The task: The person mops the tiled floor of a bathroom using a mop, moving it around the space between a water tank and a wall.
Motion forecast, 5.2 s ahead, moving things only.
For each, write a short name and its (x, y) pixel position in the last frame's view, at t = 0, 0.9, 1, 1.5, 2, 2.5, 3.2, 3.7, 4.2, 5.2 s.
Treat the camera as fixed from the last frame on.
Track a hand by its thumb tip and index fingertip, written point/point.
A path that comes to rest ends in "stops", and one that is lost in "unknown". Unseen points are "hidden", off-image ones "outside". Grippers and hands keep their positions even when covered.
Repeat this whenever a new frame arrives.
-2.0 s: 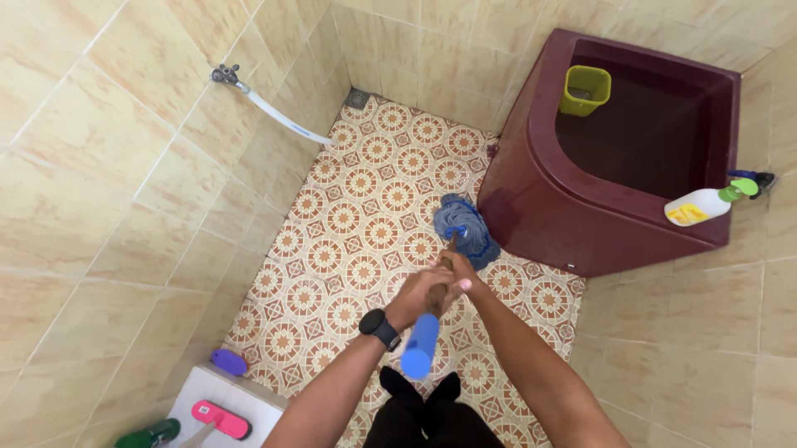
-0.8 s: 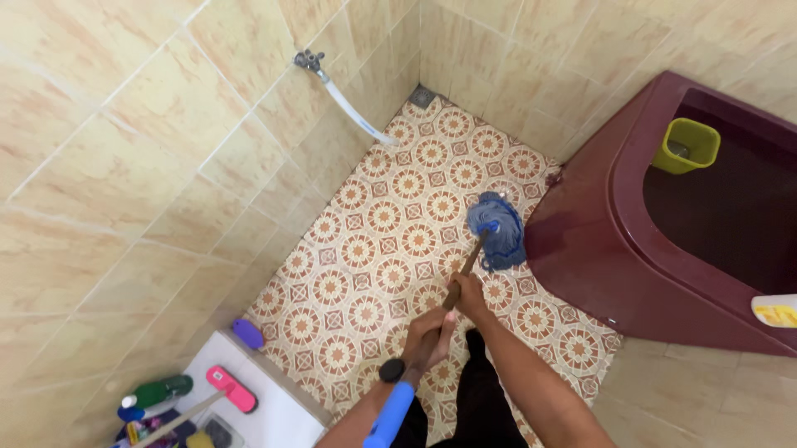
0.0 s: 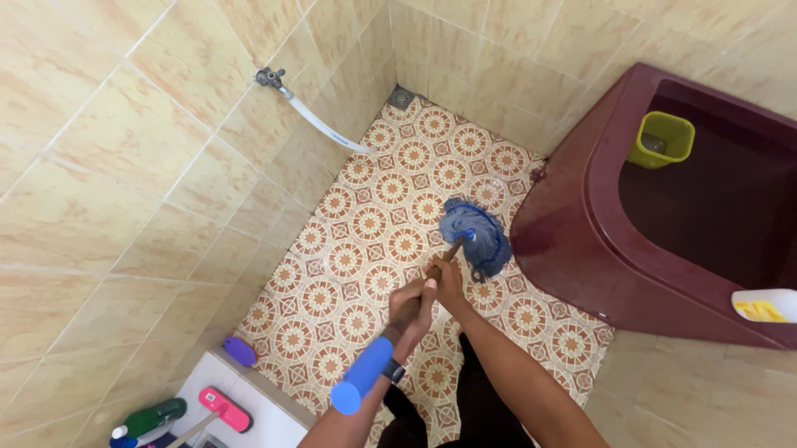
blue string mop with wooden handle: (442, 261) (461, 256) (461, 250) (466, 232) (482, 217) (461, 233) (458, 224) (477, 200) (460, 210) (432, 223)
left hand: (430, 282)/(430, 299) (454, 265)/(454, 281) (452, 259)/(450, 277) (453, 254)/(455, 275) (482, 246)/(485, 264) (459, 251)/(456, 267) (450, 246)/(449, 264) (476, 223)/(476, 235) (459, 223)/(455, 240) (418, 244)/(412, 259)
right hand: (423, 274)/(429, 272) (441, 266)/(446, 264) (443, 259)/(447, 260) (451, 250)/(455, 246) (466, 235)/(469, 234) (444, 256)/(446, 244) (438, 243)/(446, 237) (455, 226)/(463, 218) (442, 236)/(448, 230) (413, 244)/(420, 233)

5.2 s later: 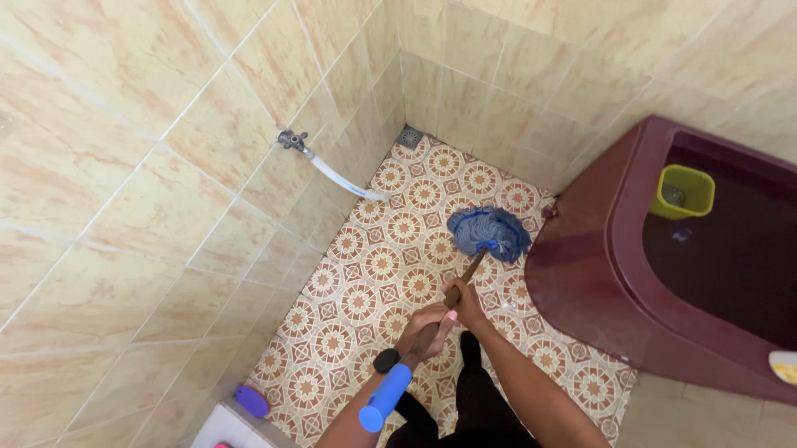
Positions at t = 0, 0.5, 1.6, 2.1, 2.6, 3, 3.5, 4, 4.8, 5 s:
blue string mop with wooden handle: (462, 283) (480, 244) (458, 273) (477, 255) (495, 224) (486, 236) (467, 263) (479, 252) (500, 234) (487, 243)
left hand: (454, 313)/(448, 327) (474, 268)/(470, 282) (454, 297)/(444, 314) (482, 286)/(478, 295) (499, 254)/(498, 262) (495, 270)/(490, 280) (472, 289)/(458, 302) (489, 281)/(474, 292) (510, 270)/(505, 276) (494, 279)/(492, 285)
right hand: (439, 298)/(446, 286) (455, 262)/(463, 253) (437, 292)/(445, 285) (457, 280)/(465, 267) (474, 240)/(481, 237) (464, 255)/(471, 253) (450, 288)/(453, 277) (463, 269)/(467, 264) (483, 253)/(488, 246) (469, 264)/(474, 258)

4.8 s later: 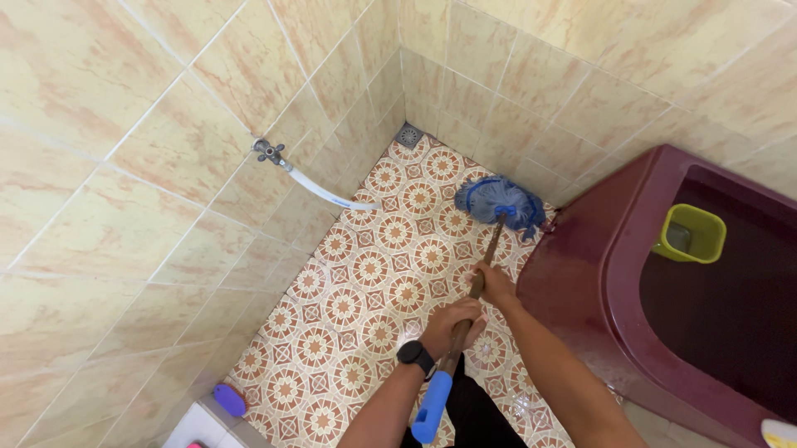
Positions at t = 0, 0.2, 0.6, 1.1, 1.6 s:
blue string mop with wooden handle: (483, 268) (468, 276) (445, 301) (443, 293) (462, 256)
left hand: (486, 317)/(480, 322) (467, 327)/(465, 333) (444, 351)/(431, 364) (439, 336)/(429, 349) (460, 299)/(458, 306)
right hand: (467, 280)/(474, 272) (452, 291)/(457, 285) (430, 307)/(435, 308) (429, 310)/(434, 301) (454, 277)/(453, 269)

